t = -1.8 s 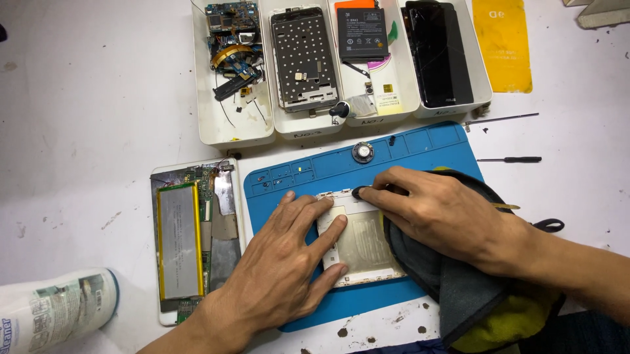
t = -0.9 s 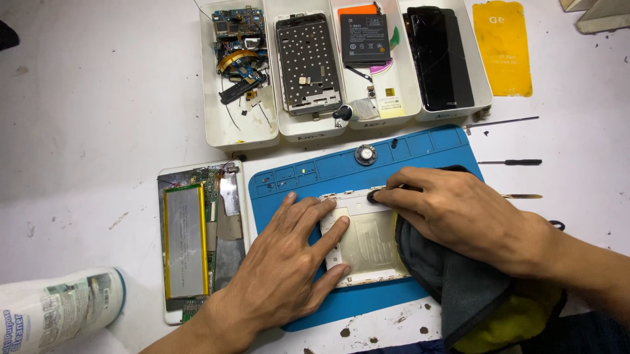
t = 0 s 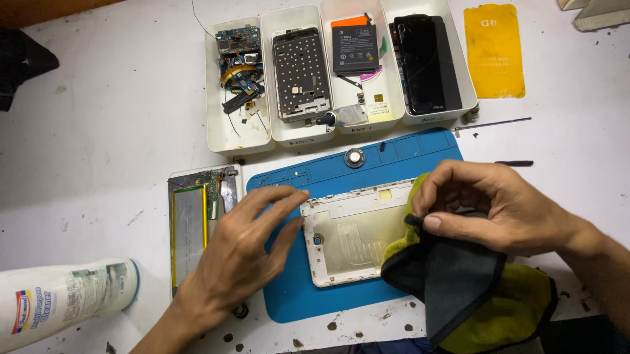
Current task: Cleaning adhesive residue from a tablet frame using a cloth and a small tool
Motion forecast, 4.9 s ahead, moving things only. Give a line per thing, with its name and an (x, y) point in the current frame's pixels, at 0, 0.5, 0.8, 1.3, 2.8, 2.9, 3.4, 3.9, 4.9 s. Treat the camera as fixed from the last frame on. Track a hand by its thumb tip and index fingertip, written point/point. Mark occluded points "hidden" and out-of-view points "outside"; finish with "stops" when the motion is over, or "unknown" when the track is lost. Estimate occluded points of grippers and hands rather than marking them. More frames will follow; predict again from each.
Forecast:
grey and yellow-green cloth: (468, 280) (459, 275) (457, 278) (457, 281) (450, 274) (448, 275) (450, 265) (444, 291) (418, 284)
thin metal pry tool: (463, 209) (406, 264) (395, 268) (404, 265) hidden hidden (469, 231) (449, 219) hidden
left hand: (301, 219)/(306, 194) (372, 283)/(369, 273) (358, 279)/(364, 273) (352, 275)/(355, 269) (356, 270)/(343, 252) (352, 269)/(339, 254) (349, 266)/(328, 260) (334, 267)/(322, 248) (316, 220)/(315, 210)
right hand: (428, 226)/(426, 213) (388, 282)/(383, 271) (397, 279)/(386, 269) (396, 284)/(388, 274) (396, 274)/(362, 239) (385, 273)/(367, 250) (360, 313)/(368, 268) (347, 262)/(345, 251) (333, 223)/(324, 209)

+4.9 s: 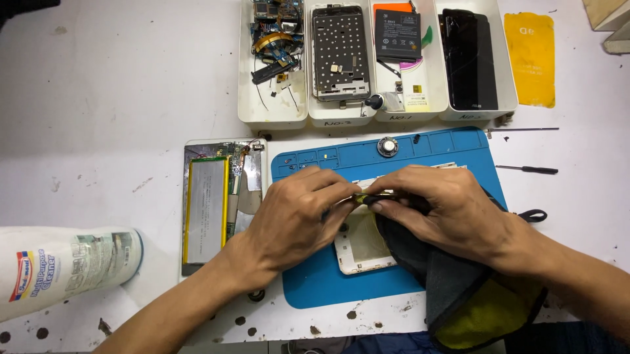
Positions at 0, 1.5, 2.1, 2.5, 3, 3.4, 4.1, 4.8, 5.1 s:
grey and yellow-green cloth: (468, 275) (463, 269) (483, 285) (554, 282) (573, 291) (570, 293) (570, 290) (494, 265) (482, 262)
thin metal pry tool: hidden (466, 184) hidden hidden hidden hidden hidden (506, 189) (517, 180)
white tablet frame: (372, 236) (369, 235) (424, 223) (424, 223) (424, 223) (424, 223) (424, 223) (383, 230) (378, 232)
left hand: (355, 204)/(357, 192) (337, 214)/(336, 186) (374, 218)/(371, 214) (452, 249)/(444, 246) (473, 260)/(463, 246) (450, 240)/(446, 215) (434, 233)/(442, 222) (340, 186)/(350, 200) (330, 200)/(332, 196)
right hand: (376, 207)/(368, 192) (361, 201)/(356, 187) (390, 259)/(393, 193) (504, 236)/(501, 245) (471, 236)/(441, 222) (469, 234)/(454, 218) (444, 265)/(423, 215) (378, 197)/(388, 184) (405, 194)/(379, 165)

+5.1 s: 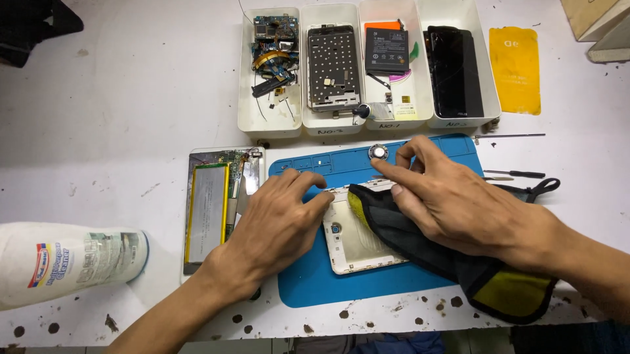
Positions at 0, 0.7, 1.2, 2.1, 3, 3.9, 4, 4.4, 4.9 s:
grey and yellow-green cloth: (463, 258) (469, 248) (463, 245) (455, 250) (463, 242) (462, 225) (462, 225) (465, 222) (462, 234)
thin metal pry tool: (492, 179) (475, 193) (461, 187) (456, 185) (461, 183) (461, 207) (460, 209) (458, 207) (453, 189)
left hand: (322, 201)/(324, 198) (328, 211)/(325, 197) stops
right hand: (390, 194)/(366, 168) (366, 217)/(369, 197) (360, 207)/(351, 193) (359, 197)/(353, 192) (369, 203)/(351, 196) (374, 208)/(348, 195) (374, 210)/(346, 195) (373, 206)/(347, 194) (351, 203)/(352, 194)

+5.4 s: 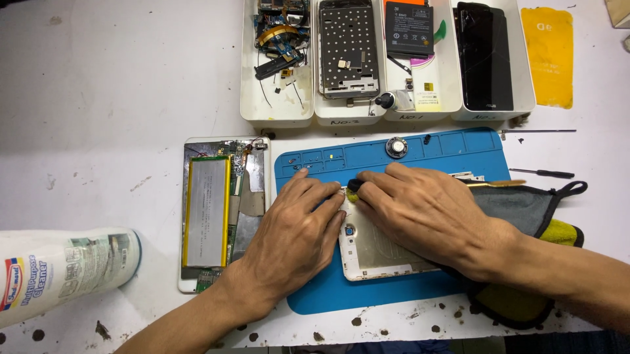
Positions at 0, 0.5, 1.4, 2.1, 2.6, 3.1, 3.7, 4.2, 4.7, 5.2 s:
grey and yellow-green cloth: (492, 246) (493, 247) (488, 255) (491, 262) (490, 265) (487, 268) (491, 267) (489, 266) stops
thin metal pry tool: (480, 185) (472, 175) (489, 179) (495, 191) (490, 190) (501, 187) (495, 189) (492, 187) (513, 182) (505, 184)
right hand: (363, 201)/(372, 197) (363, 193)/(361, 188) (389, 199)/(369, 193) (363, 206)/(373, 199) (367, 209)/(350, 193) (378, 199)/(372, 191) (360, 206)/(377, 202) (365, 206)/(355, 193) (379, 198)/(368, 187) (377, 202)/(365, 190)

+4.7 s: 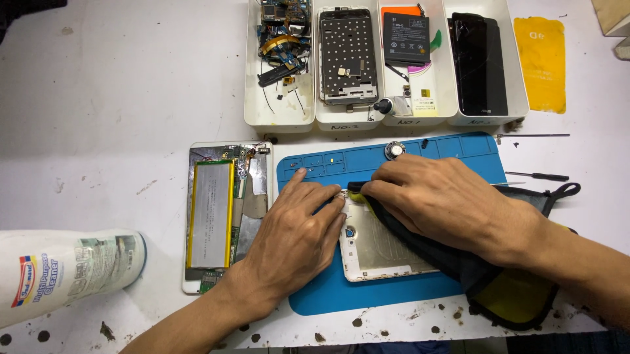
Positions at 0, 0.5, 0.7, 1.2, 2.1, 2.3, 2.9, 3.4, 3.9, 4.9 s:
thin metal pry tool: (507, 184) (500, 186) (498, 186) (493, 193) (509, 185) (503, 185) (496, 182) (491, 184) (451, 158) (460, 165)
right hand: (378, 201)/(367, 190) (376, 205)/(364, 192) (363, 223)/(368, 196) (362, 209)/(369, 199) (377, 205)/(361, 190) (392, 203)/(365, 190) (362, 204)/(386, 206) (366, 205)/(379, 204) (369, 199)/(375, 202) (374, 209)/(351, 198)

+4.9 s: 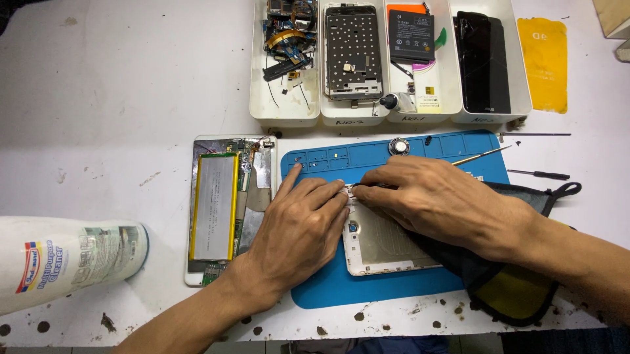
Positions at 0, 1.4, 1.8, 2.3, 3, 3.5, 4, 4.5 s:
grey and yellow-green cloth: (484, 262) (487, 259) (484, 258) (488, 249) (492, 248) (489, 256) stops
thin metal pry tool: (465, 160) (458, 137) (460, 145) (457, 164) (430, 154) (415, 157) (417, 156) (421, 155)
left hand: (346, 209)/(350, 196) (346, 211)/(349, 199) (347, 211)/(348, 198) (346, 207)/(348, 194) (343, 212)/(343, 187) (344, 211)/(339, 184) stops
right hand: (379, 204)/(356, 192) (362, 191)/(385, 198) (365, 193)/(375, 196) (365, 183)/(372, 196) (366, 198)/(370, 202) (375, 193)/(360, 191) (374, 195)/(365, 190) (384, 193)/(371, 190)

